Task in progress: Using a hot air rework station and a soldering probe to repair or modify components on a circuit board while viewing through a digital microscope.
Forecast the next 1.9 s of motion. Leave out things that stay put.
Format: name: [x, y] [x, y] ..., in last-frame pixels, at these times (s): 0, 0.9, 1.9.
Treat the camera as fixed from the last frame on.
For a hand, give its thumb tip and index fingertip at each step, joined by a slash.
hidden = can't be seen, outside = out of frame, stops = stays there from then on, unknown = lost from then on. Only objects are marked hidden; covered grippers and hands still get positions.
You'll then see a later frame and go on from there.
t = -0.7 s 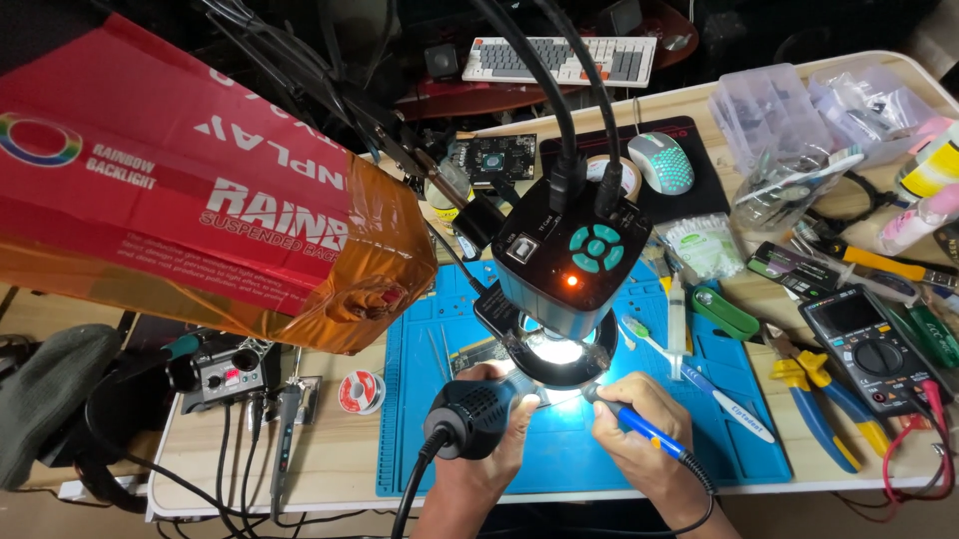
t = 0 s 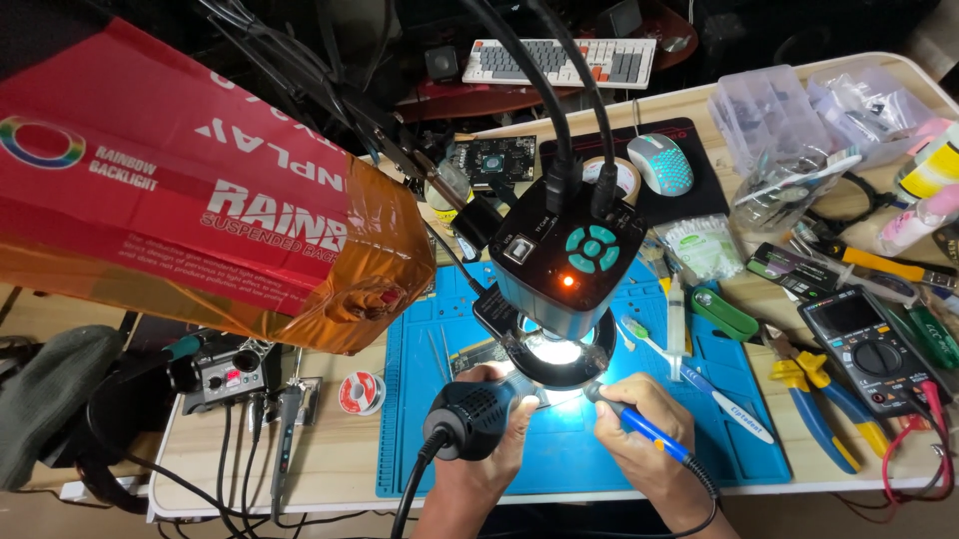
black hot air gun: [474, 415] [434, 449] outside
blue soldering iron: [634, 421] [647, 418] [653, 413]
left hand: [530, 401]/[504, 372] [499, 428]/[478, 396] outside
right hand: [600, 404]/[604, 395] [620, 397]/[623, 389] [623, 391]/[632, 374]

